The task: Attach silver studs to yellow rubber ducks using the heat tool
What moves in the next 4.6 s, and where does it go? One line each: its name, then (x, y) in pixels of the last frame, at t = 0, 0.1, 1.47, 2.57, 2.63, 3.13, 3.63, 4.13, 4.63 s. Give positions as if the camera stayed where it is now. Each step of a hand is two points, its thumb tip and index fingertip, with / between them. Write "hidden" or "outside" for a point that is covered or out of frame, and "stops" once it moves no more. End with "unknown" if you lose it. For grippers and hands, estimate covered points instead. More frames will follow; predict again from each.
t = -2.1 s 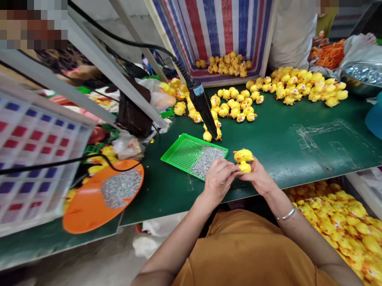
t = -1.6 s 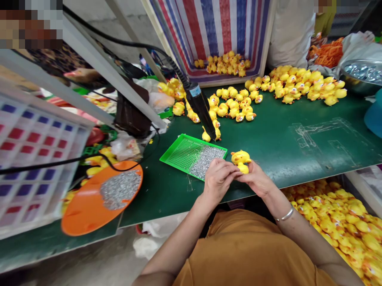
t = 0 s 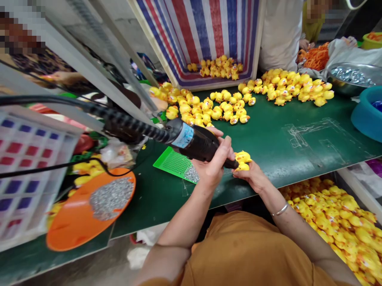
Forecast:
black corded handheld tool: (198, 143) (201, 143) (199, 144) (202, 147) (200, 147) (195, 143) (187, 105) (190, 112) (190, 112)
yellow rubber duck: (243, 116) (243, 116) (243, 116) (243, 116) (243, 116) (243, 116) (243, 116) (243, 114) (246, 143)
left hand: (232, 140)/(221, 136) (235, 141)/(224, 136) (231, 137)/(216, 135) (232, 139)/(220, 140) (231, 140)/(219, 141) (224, 135)/(210, 134) (204, 104)/(193, 108) (199, 127)/(179, 115) (212, 162)/(212, 159)

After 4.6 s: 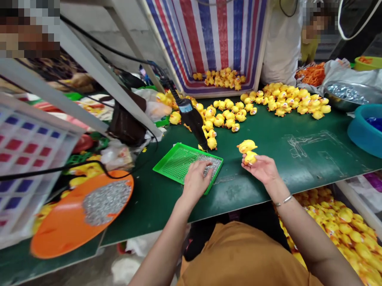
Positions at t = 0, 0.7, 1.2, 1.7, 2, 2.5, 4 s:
yellow rubber duck: (248, 151) (238, 175) (236, 178) (238, 174) (240, 175) (240, 178) (240, 172)
left hand: (212, 168)/(213, 165) (202, 165)/(204, 164) (203, 165)/(203, 165) (229, 171)/(227, 169) (232, 176)/(233, 178) (235, 178)/(236, 178) (212, 171)/(213, 173)
right hand: (255, 158)/(249, 152) (244, 179)/(240, 172) (233, 178)/(233, 174) (230, 188)/(232, 172) (229, 192)/(233, 171) (227, 195)/(232, 175) (240, 171)/(237, 169)

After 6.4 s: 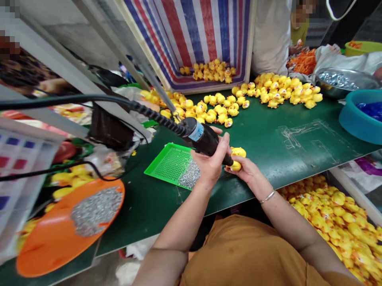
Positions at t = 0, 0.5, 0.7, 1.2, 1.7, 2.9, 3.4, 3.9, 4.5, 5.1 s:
black corded handheld tool: (204, 139) (206, 144) (209, 146) hidden hidden (155, 108) (167, 108) (175, 114) (181, 123) (181, 123)
yellow rubber duck: (237, 158) (238, 158) (237, 161) (239, 165) (237, 169) hidden hidden hidden hidden hidden
yellow rubber duck: (199, 143) (199, 143) (199, 143) (199, 143) (199, 143) (199, 143) (199, 143) (229, 148) (228, 168) (230, 176)
left hand: (229, 134)/(221, 132) (232, 140)/(223, 142) (233, 144)/(225, 145) (223, 132)/(210, 130) (233, 135)/(223, 138) (173, 104)/(164, 106) (192, 107)/(178, 110) (206, 131)/(195, 127) (202, 159)/(197, 150) (202, 173)/(202, 176)
right hand: (228, 157)/(231, 153) (229, 159)/(231, 155) (227, 162)/(229, 157) (230, 164)/(231, 159) (227, 170)/(230, 164) unknown

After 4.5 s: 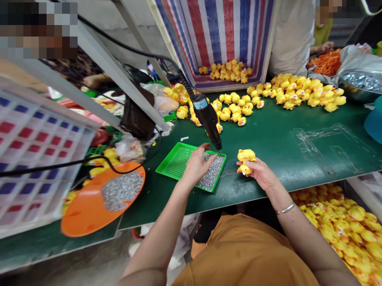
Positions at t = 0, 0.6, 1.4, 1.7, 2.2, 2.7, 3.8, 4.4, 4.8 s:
yellow rubber duck: (246, 161) (248, 169) (244, 165) (245, 164) (245, 166) (247, 168) (245, 171) (241, 172) (240, 172)
left hand: (215, 154)/(211, 145) (214, 168)/(214, 171) (221, 168)/(220, 169) (239, 173)/(239, 176) (242, 173)/(241, 175) (217, 168)/(217, 165) (217, 167)/(216, 167) (236, 169)/(239, 170) (237, 169)/(235, 171)
right hand: (244, 162)/(240, 155) (241, 169)/(241, 164) (241, 165)/(240, 161) (241, 164)/(238, 160) (241, 167)/(239, 161) (241, 167)/(240, 163) (236, 170)/(236, 166) (232, 184)/(231, 171) (232, 186)/(232, 173)

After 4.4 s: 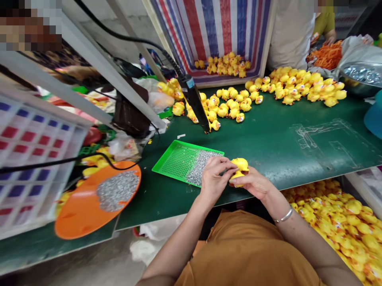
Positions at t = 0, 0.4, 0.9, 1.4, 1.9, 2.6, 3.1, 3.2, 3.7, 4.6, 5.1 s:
black corded handheld tool: (195, 102) (195, 102) (195, 102) (209, 119) (223, 134) (218, 146) (192, 141) (201, 143) (230, 142) (230, 143) (183, 97)
yellow rubber duck: (239, 170) (239, 170) (240, 174) (246, 172) (245, 173) (244, 174) (246, 161) (246, 162) (249, 162) (250, 163) (351, 204)
left hand: (234, 167)/(238, 168) (236, 167)/(233, 169) (217, 142)/(202, 134) (236, 120)/(225, 117) (249, 134)/(240, 130) (249, 140)/(237, 141) (233, 132)/(214, 131) (234, 135)/(217, 133) (252, 141)/(241, 142) (249, 141)/(235, 137) (201, 101)/(187, 102)
right hand: (230, 182)/(230, 168) (230, 184)/(230, 171) (233, 178)/(232, 172) (235, 171)/(237, 171) (235, 172)/(236, 172) (234, 175)/(234, 174) (237, 160)/(239, 158) (238, 160)/(239, 158) (241, 162)/(241, 158) (241, 161)/(242, 156) (333, 202)/(335, 192)

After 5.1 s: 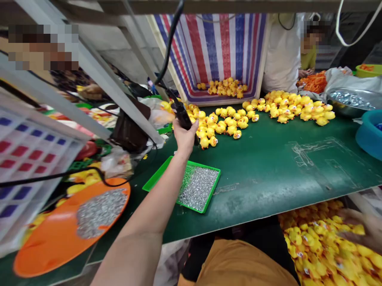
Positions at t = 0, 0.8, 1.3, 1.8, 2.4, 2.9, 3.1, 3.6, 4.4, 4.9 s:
black corded handheld tool: (183, 116) (182, 123) (203, 129) stops
yellow rubber duck: (208, 142) (225, 151) (245, 184) (241, 195) (241, 200) (241, 195) (242, 195) (240, 192) (238, 199) (241, 188)
left hand: (200, 119)/(186, 121) (204, 139)/(195, 134) (212, 164)/(209, 156) (205, 181)/(207, 181) (212, 184)/(216, 177) (202, 182)/(204, 183) (208, 183)/(209, 184) (235, 192)/(237, 191) (226, 189)/(228, 185) (201, 184)/(204, 185)
right hand: (337, 227)/(338, 215) (226, 156)/(227, 144) (245, 182)/(240, 177) (235, 196)/(233, 185) (234, 206)/(231, 201) (239, 201)/(236, 185) (233, 201)/(234, 183) (230, 206)/(241, 177) (229, 210)/(232, 194) (239, 186)/(238, 183)

